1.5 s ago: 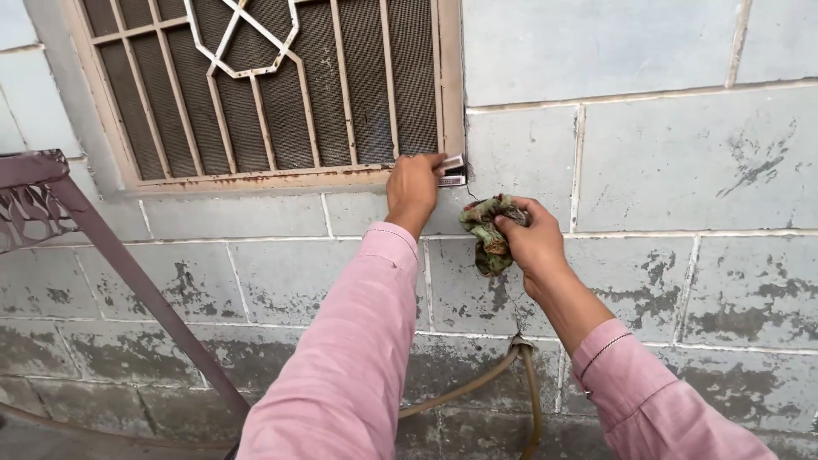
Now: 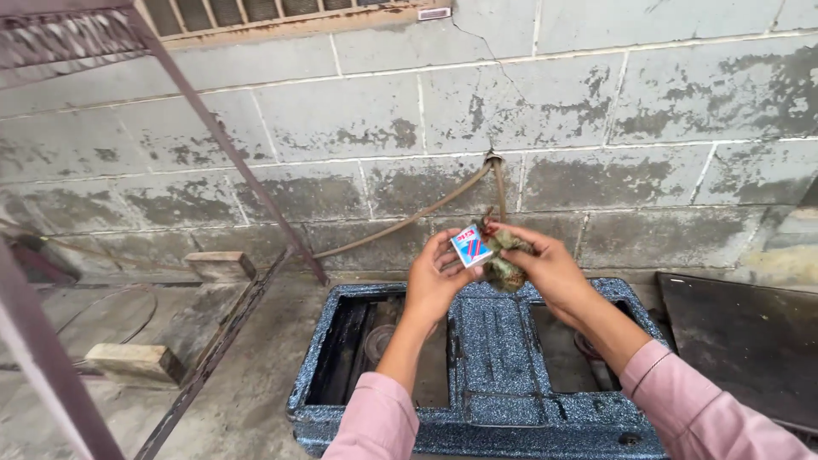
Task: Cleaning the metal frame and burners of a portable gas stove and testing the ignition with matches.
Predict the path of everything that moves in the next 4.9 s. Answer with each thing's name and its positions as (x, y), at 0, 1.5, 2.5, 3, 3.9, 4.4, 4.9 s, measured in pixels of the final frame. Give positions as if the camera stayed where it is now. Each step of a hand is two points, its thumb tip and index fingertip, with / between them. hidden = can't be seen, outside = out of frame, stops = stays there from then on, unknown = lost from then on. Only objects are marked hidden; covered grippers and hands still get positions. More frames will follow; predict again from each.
blue and white matchbox: (472, 245) (455, 306) (435, 296) (444, 296) (465, 294) (454, 286) (450, 292)
green rag bunched with steel scrubber: (506, 257) (471, 296) (462, 296) (473, 268) (481, 270) (461, 298) (481, 291)
left hand: (480, 272)/(460, 231) (449, 302)/(457, 294) (450, 303)/(434, 273) (474, 307)/(465, 253) (488, 314)/(454, 261) (471, 307)/(441, 263) (462, 306)/(441, 271)
right hand: (505, 250)/(491, 223) (480, 298)/(459, 275) (463, 291)/(456, 271) (469, 287)/(472, 266) (481, 265)/(477, 283) (467, 275)/(460, 291) (474, 279)/(474, 292)

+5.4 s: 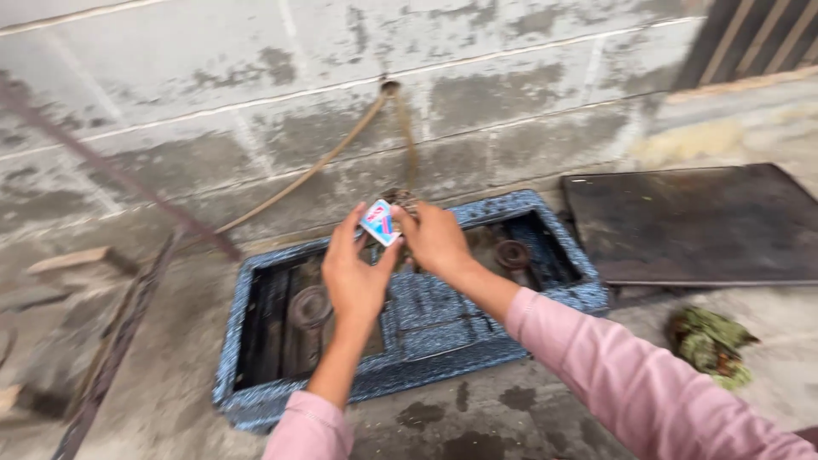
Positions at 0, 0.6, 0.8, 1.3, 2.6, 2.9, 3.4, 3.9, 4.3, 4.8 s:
blue and white matchbox: (381, 222) (624, 219) (713, 237) outside outside outside hidden hidden hidden hidden
green rag bunched with steel scrubber: (401, 212) (633, 226) (726, 250) outside (787, 312) (679, 263) (398, 231) (288, 299) (245, 322) (214, 338)
left hand: (399, 242)/(363, 202) (617, 249)/(592, 188) (698, 275)/(684, 212) outside (772, 326)/(741, 289) (647, 257)/(647, 245) (399, 235)/(398, 222) (283, 317)/(279, 304) (204, 369)/(190, 354) (185, 377)/(161, 364)
right hand: (394, 209)/(405, 224) (623, 223)/(619, 218) (720, 251)/(722, 244) outside (817, 334)/(809, 304) (695, 282)/(679, 252) (412, 241)/(395, 212) (290, 301)/(271, 288) (256, 320)/(241, 305) (224, 334)/(210, 327)

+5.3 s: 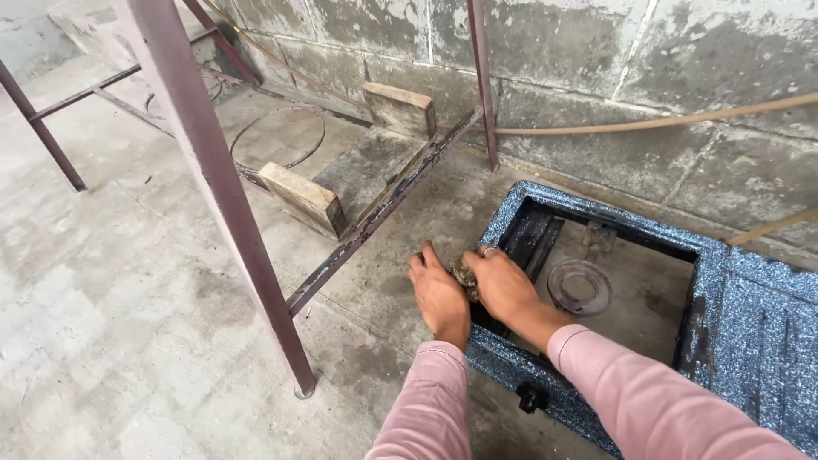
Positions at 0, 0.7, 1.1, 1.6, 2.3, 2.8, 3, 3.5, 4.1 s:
green rag bunched with steel scrubber: (467, 275) (498, 206) (479, 264) (499, 210) (479, 228) (475, 233) (474, 216) (493, 248) (458, 231)
left hand: (449, 262)/(426, 239) (436, 268)/(427, 240) (444, 266)/(431, 242) (438, 266)/(436, 261) (440, 270)/(437, 262) (440, 264)/(440, 265) (438, 270)/(438, 265) (426, 252)/(404, 242) (440, 246)/(424, 230)
right hand: (481, 273)/(468, 261) (498, 222)/(491, 214) (477, 283)/(479, 283) (492, 231)/(483, 225) (470, 254)/(460, 246) (460, 253)/(462, 253) (467, 227)/(466, 228) (446, 276)/(453, 274) (464, 255)/(457, 244)

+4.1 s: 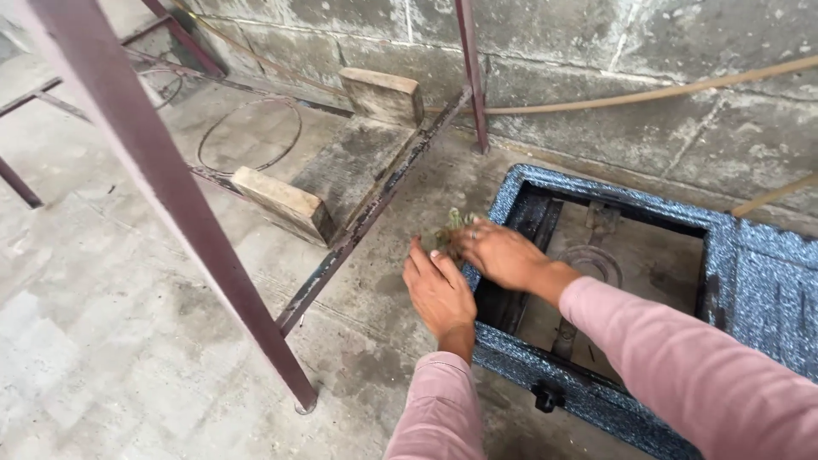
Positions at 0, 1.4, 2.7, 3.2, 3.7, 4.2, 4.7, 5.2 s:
green rag bunched with steel scrubber: (454, 233) (720, 231) (690, 330) (727, 408) (665, 438) (560, 389) (458, 348) (475, 354)
left hand: (437, 254)/(417, 236) (448, 253)/(428, 245) (471, 277)/(459, 253) (452, 291)/(448, 263) (445, 306)/(449, 272) (443, 294)/(418, 274) (430, 282)/(413, 262) (429, 282)/(415, 270)
right hand: (462, 259)/(453, 247) (735, 248)/(714, 238) (717, 364)/(689, 347) outside/(710, 434) outside/(649, 438) (572, 405)/(556, 375) (466, 357)/(452, 336) (485, 367)/(470, 348)

